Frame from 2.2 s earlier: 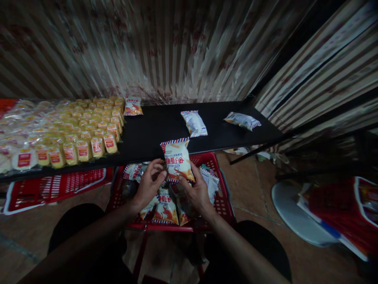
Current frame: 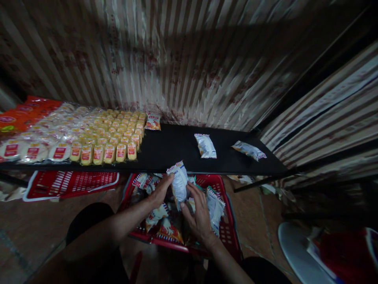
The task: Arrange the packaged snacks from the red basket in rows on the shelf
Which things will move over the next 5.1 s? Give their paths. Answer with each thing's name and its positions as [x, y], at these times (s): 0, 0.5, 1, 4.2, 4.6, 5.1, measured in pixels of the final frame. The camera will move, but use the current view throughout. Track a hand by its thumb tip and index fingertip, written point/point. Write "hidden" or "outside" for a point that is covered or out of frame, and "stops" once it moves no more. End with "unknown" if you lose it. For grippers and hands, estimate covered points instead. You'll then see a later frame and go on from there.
white and orange snack packet with striped edges: [179, 182] [189, 190] [196, 193] [185, 199] [183, 187] [180, 183]
left hand: [171, 174]/[179, 176] [180, 188]/[185, 177] [163, 182]/[167, 179] [151, 201]/[155, 198] [172, 180]/[173, 174] [177, 174]/[175, 172]
right hand: [183, 204]/[186, 187] [181, 204]/[191, 189] [186, 197]/[189, 189] [178, 206]/[176, 202] [178, 197]/[183, 183] [186, 196]/[182, 183]

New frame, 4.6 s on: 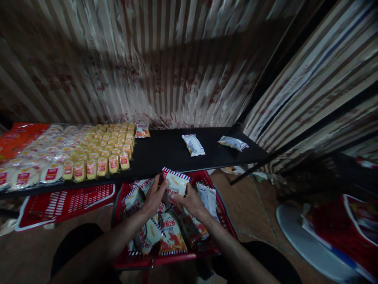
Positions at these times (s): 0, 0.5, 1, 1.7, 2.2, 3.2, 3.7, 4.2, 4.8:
white and orange snack packet with striped edges: [175, 185] [172, 181] [175, 182] [167, 173] [156, 169] [151, 160] [157, 150] [156, 149] [154, 147]
left hand: [165, 180]/[165, 175] [168, 174]/[167, 173] [167, 175]/[168, 173] [160, 167]/[161, 170] [150, 161]/[153, 164] [146, 154]/[153, 156] [148, 153]/[151, 149] stops
right hand: [172, 195]/[176, 182] [178, 192]/[174, 182] [178, 193]/[178, 185] [169, 188]/[175, 180] [167, 187]/[161, 172] [151, 178]/[156, 164] [159, 161]/[164, 156] [161, 155]/[162, 153] [159, 150]/[158, 154]

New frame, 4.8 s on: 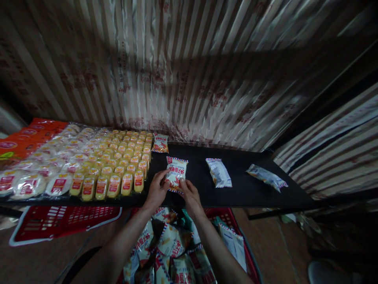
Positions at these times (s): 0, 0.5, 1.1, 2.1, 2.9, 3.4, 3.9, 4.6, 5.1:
white and orange snack packet with striped edges: [175, 174] [171, 164] [165, 154] [162, 150] [161, 151] [161, 151] [160, 154] stops
left hand: [168, 182]/[170, 171] [164, 181]/[165, 168] [163, 178]/[165, 164] [161, 177]/[163, 163] [161, 176]/[164, 161] [160, 175]/[163, 162] [161, 179]/[166, 170] [170, 224]/[172, 223] [165, 232]/[165, 230]
right hand: [182, 179]/[178, 181] [174, 170]/[172, 171] [171, 159]/[170, 158] [166, 156]/[167, 154] [166, 160]/[168, 153] [166, 162]/[169, 155] [172, 176]/[173, 168] [183, 229]/[177, 219] [188, 238]/[183, 228]

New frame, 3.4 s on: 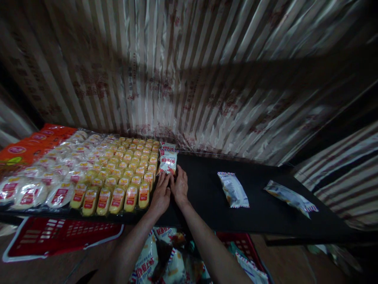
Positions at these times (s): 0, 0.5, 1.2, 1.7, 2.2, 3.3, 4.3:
white and orange snack packet with striped edges: [175, 267] [175, 267] [175, 267] [178, 268] [195, 260] [205, 268] [210, 280]
left hand: [167, 189]/[170, 174] [168, 194]/[173, 183] [178, 253]/[181, 250] [171, 261]/[172, 257] [179, 229]/[178, 242] [187, 228]/[184, 241] [202, 249]/[199, 243]
right hand: [173, 174]/[177, 166] [180, 192]/[181, 182] [193, 259]/[185, 245] [199, 271]/[192, 257] [226, 281]/[209, 260] outside/[227, 279] outside

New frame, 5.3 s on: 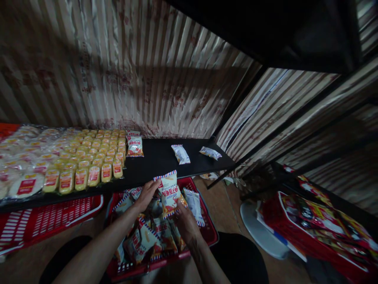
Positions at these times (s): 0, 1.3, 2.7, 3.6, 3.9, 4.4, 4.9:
white and orange snack packet with striped edges: [169, 193] [162, 173] [153, 174] [162, 167] [158, 167] [147, 165] [148, 163]
left hand: [162, 181]/[163, 186] [146, 162]/[147, 167] [152, 168]/[152, 169] [152, 167]/[154, 162] [151, 166]/[150, 160] [144, 161]/[141, 160] [142, 161]/[138, 159]
right hand: [177, 200]/[174, 199] [169, 176]/[169, 177] [163, 191]/[161, 177] [160, 176]/[165, 166] [160, 174]/[159, 163] [153, 168]/[151, 164] [151, 167]/[150, 164]

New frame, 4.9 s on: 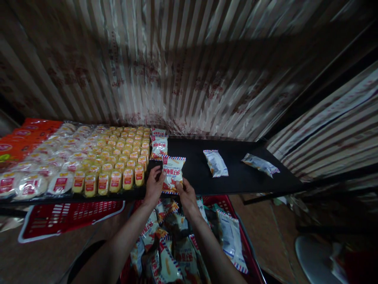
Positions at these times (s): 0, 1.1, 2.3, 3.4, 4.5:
white and orange snack packet with striped edges: [172, 174] [162, 157] [162, 155] [161, 153] [159, 162]
left hand: [165, 172]/[161, 167] [162, 177]/[160, 163] [161, 178]/[161, 164] [161, 179]/[160, 162] [177, 218]/[188, 210]
right hand: [176, 181]/[174, 175] [168, 165]/[168, 161] [172, 153]/[174, 149] [169, 150]/[166, 149] [183, 194]/[181, 186]

